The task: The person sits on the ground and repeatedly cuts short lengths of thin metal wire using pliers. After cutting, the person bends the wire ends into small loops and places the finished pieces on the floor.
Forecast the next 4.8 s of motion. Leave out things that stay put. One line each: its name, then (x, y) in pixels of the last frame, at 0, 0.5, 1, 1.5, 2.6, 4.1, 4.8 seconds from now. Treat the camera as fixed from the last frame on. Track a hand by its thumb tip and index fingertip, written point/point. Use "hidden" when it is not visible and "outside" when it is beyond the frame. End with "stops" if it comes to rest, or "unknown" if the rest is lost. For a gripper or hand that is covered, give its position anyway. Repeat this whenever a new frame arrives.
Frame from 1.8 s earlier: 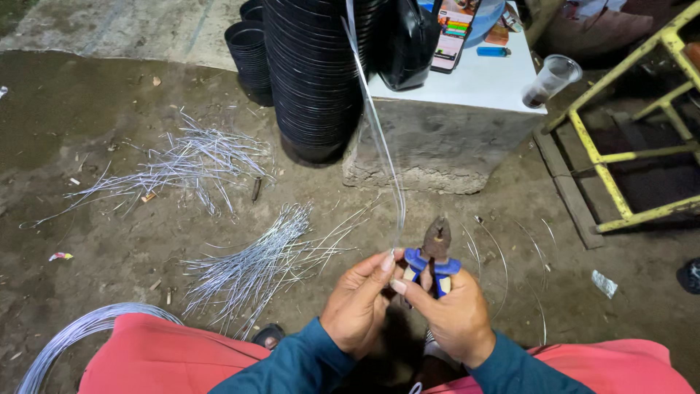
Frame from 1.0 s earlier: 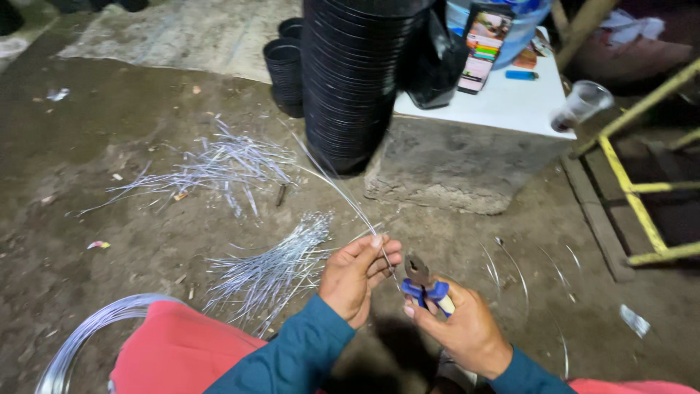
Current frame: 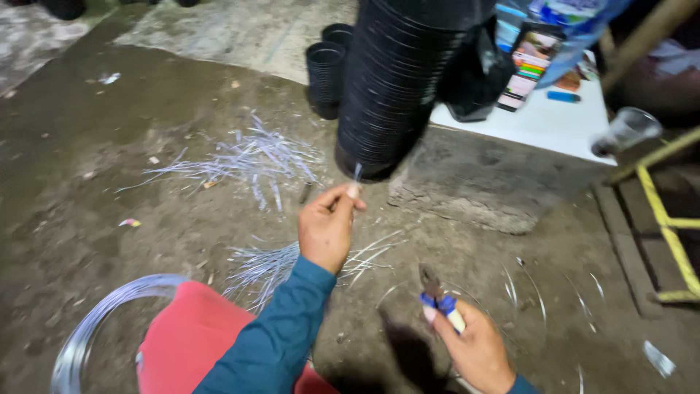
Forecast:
blue-handled pliers: (436, 298) (500, 265) (503, 257) (463, 281) (447, 281) (503, 256) (505, 257)
looped bundle of wire strands: (357, 181) (448, 282) (451, 273) (435, 243) (415, 224) (490, 212) (465, 214)
left hand: (354, 192)/(362, 197) (443, 284)/(448, 293) (440, 279)/(443, 277) (422, 255)/(424, 255) (408, 228)/(410, 233) (440, 296)/(442, 289) (440, 294)/(445, 297)
right hand: (429, 314)/(429, 310) (460, 277)/(461, 266) (464, 268)/(478, 275) (456, 291)/(465, 296) (446, 301)/(453, 308) (460, 264)/(471, 261) (460, 265)/(474, 259)

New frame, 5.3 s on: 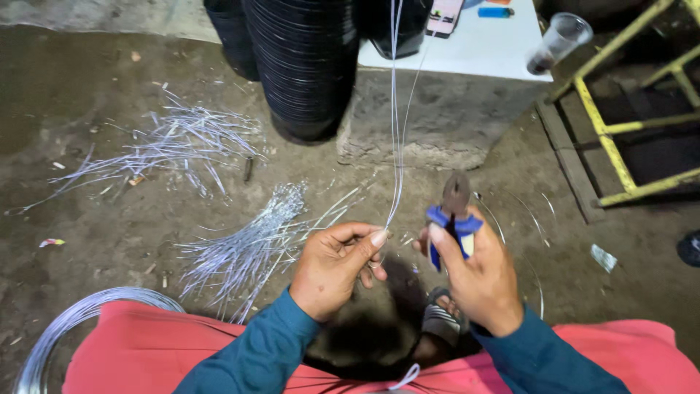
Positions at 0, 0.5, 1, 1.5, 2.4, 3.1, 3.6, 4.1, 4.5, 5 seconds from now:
blue-handled pliers: (454, 219) (422, 256) (419, 258) (419, 259) (419, 255) (436, 241) (443, 233) (418, 244) (405, 252) (372, 297)
looped bundle of wire strands: (397, 142) (414, 140) (418, 147) (410, 144) (400, 142) (386, 144) (363, 154) (330, 198) (258, 177) hidden
left hand: (378, 239)/(386, 238) (377, 240)/(380, 236) (378, 242)/(381, 240) (377, 242)/(382, 244) (371, 236)/(381, 241) (393, 247)/(400, 242) (389, 245)/(397, 238) (376, 237)/(378, 239) (267, 185)/(262, 192) (273, 193)/(264, 190)
right hand: (434, 228)/(434, 217) (416, 271)/(420, 262) (413, 273)/(417, 259) (413, 274)/(422, 266) (416, 271)/(423, 261) (403, 266)/(404, 258) (416, 262)/(415, 248) (410, 262)/(425, 267) (401, 272)/(408, 267) (385, 309)/(395, 306)

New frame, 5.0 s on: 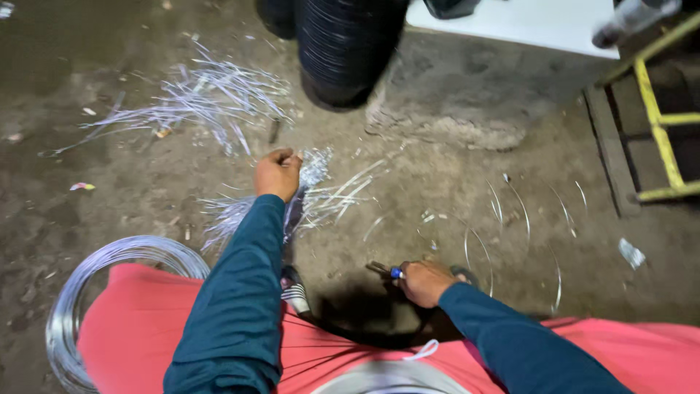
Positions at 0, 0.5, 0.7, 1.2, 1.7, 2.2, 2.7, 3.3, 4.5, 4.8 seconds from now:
blue-handled pliers: (390, 271) (402, 288) (405, 293) (411, 299) stops
looped bundle of wire strands: hidden (365, 168) (365, 168) (376, 156) (393, 123) (425, 67) (378, 91) (439, 132) (401, 111) (369, 112)
single curved wire strand: hidden (462, 232) (462, 232) (462, 232) (483, 212) (463, 217) (442, 180) (460, 135) (438, 162) (439, 171)
left hand: (298, 158)/(289, 154) (342, 197)/(337, 182) (360, 197)/(358, 178) (372, 185)/(378, 173) (383, 131)/(392, 121) (416, 85)/(414, 68) (376, 103)/(378, 102) (432, 121)/(429, 124) (406, 132)/(410, 137) (372, 120)/(378, 124)
right hand: (401, 285)/(411, 282) (424, 310)/(422, 305) (414, 295)/(414, 293) (406, 258)/(407, 255) (494, 204)/(494, 202) (470, 210)/(470, 212) (455, 175)/(453, 180) (501, 149)/(510, 136) (481, 207)/(469, 188) (477, 209)/(466, 191)

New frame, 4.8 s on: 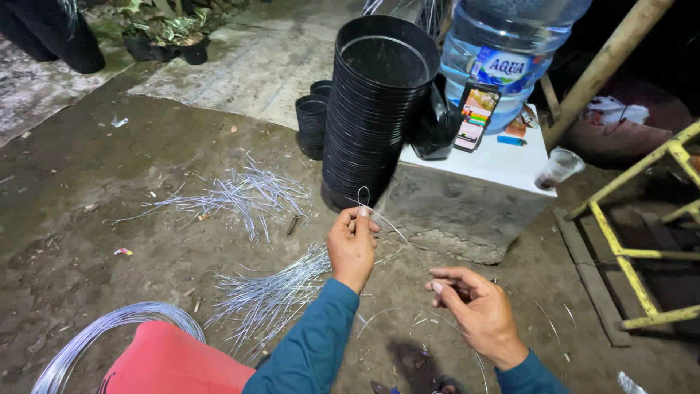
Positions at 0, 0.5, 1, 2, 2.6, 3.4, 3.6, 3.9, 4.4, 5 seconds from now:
looped bundle of wire strands: (364, 206) (351, 197) (425, 236) (350, 229) (309, 206) (301, 214) (301, 216) (303, 227) (351, 254) (362, 244)
single curved wire strand: (421, 263) (428, 254) (446, 274) (383, 293) hidden hidden hidden hidden hidden hidden
left hand: (365, 211)/(370, 215) (353, 201)/(362, 205) (424, 265)/(432, 253) (346, 229)/(352, 218) (310, 200)/(321, 189) (287, 197)/(299, 185) (283, 197)/(295, 185) (280, 197)/(294, 189) (281, 201)/(291, 196) (295, 204)/(312, 202)
right hand: (440, 287)/(433, 273) (447, 278)/(442, 267) (448, 271)/(446, 258) (393, 308)/(392, 306) (415, 313)/(414, 312) (426, 316)/(425, 314) (427, 316)/(424, 314) (419, 313)/(422, 312) (402, 298)/(402, 278) (426, 278)/(422, 271)

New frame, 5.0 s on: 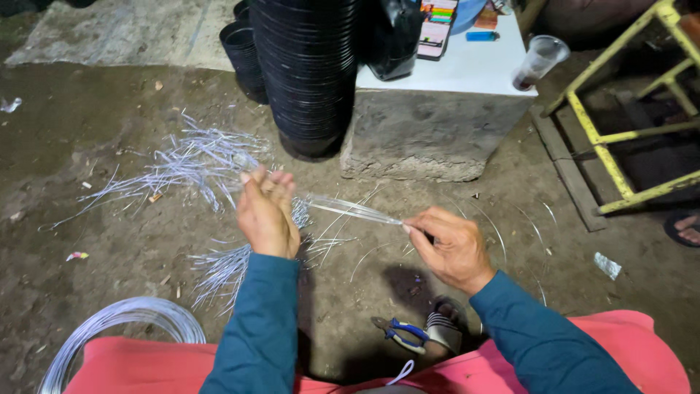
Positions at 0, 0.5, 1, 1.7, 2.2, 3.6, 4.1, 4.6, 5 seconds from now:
looped bundle of wire strands: (334, 206) (401, 228) (394, 247) (397, 251) (402, 253) (387, 241) (403, 256) (408, 264) (385, 242)
left hand: (245, 176)/(265, 167) (403, 235)/(400, 225) (384, 263)/(389, 249) (397, 259)/(401, 254) (396, 265)/(397, 254) (383, 246)/(385, 237) (389, 262)/(394, 254) (392, 271)/(397, 261) (373, 247)/(375, 239)
right hand: (412, 229)/(407, 222) (414, 237)/(410, 225) (421, 259)/(407, 242) (418, 261)/(406, 240) (425, 259)/(413, 239) (402, 295)/(395, 279) (398, 258)/(390, 257) (422, 227)/(421, 222) (392, 300)/(394, 294)

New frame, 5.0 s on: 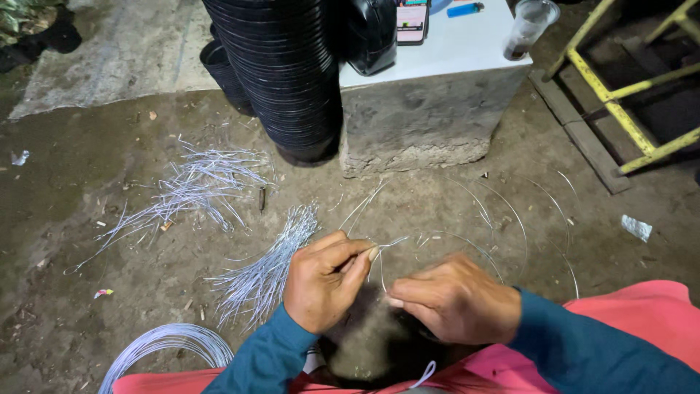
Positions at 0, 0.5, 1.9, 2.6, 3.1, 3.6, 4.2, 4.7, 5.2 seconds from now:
looped bundle of wire strands: (382, 247) (394, 258) (386, 254) (375, 239) (384, 240) (383, 237) (369, 223) (404, 248) (447, 202)
left hand: (370, 254)/(372, 246) (381, 265)/(383, 260) (375, 260)/(376, 256) (364, 249)/(365, 241) (376, 249)/(380, 250) (376, 243)/(378, 246) (364, 228)/(369, 229) (387, 264)/(388, 265) (320, 251)/(330, 242)
right hand: (397, 307)/(398, 300) (400, 280)/(388, 273) (410, 289)/(410, 287) (394, 277)/(387, 276) (396, 276)/(393, 275) (394, 277)/(393, 276) (392, 266)/(382, 273) (445, 227)/(439, 235) (621, 138)/(612, 158)

